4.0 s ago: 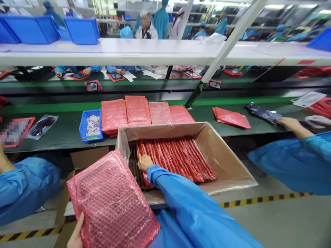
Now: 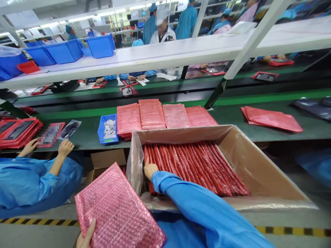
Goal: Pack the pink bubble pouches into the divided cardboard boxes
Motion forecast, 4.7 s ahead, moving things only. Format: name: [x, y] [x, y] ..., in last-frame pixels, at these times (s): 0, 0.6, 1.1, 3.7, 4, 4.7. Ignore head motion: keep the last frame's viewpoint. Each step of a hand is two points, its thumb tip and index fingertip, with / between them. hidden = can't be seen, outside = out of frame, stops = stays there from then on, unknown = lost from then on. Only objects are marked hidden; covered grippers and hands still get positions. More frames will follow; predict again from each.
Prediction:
pink bubble pouch: [118, 212] [145, 193] [162, 172] hidden hidden hidden
pink bubble pouch: [176, 116] [176, 116] [176, 116] [176, 111] [166, 123] [138, 155]
plastic-lined divided cardboard box: [204, 169] [204, 169] [204, 169] [201, 157] [185, 168] [182, 163]
left hand: [95, 219]/[96, 217] [127, 178]/[128, 178] [129, 169]/[130, 175] [133, 176]/[131, 178] [132, 176]/[137, 181] [130, 180]/[136, 179]
right hand: [149, 168]/[148, 158] [151, 171]/[147, 170] [165, 162]/[164, 144] [185, 107]/[185, 109] unknown

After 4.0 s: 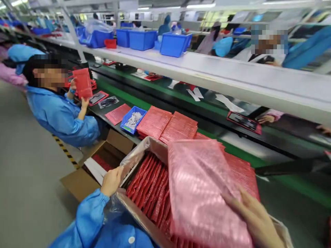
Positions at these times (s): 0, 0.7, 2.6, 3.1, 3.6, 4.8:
pink bubble pouch: [191, 149] [131, 152] hidden hidden hidden hidden
bunch of small white packets: hidden hidden hidden [135, 119] [134, 111] [160, 188]
plastic-lined divided cardboard box: [168, 203] [169, 197] [170, 156] stops
left hand: [122, 168]/[124, 174] [119, 169]/[125, 172] [134, 124]/[134, 123] [139, 124]/[139, 124] [136, 109]/[137, 110] [165, 187]/[160, 185]

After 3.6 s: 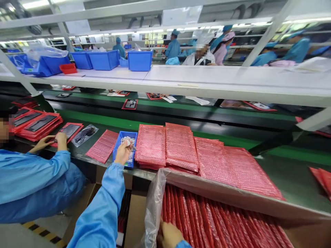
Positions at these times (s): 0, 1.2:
bunch of small white packets: [127, 143] outside
left hand: [128, 140]/[130, 141] outside

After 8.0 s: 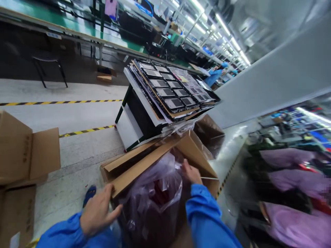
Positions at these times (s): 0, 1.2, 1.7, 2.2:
plastic-lined divided cardboard box: [160, 193] [162, 191] [153, 174] [152, 176]
right hand: [184, 159]/[181, 165] [191, 182]/[189, 186] [161, 144]/[160, 146] [165, 137]/[166, 137]

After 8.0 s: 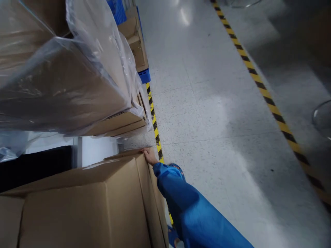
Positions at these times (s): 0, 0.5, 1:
plastic-lined divided cardboard box: [83, 207] [79, 239] outside

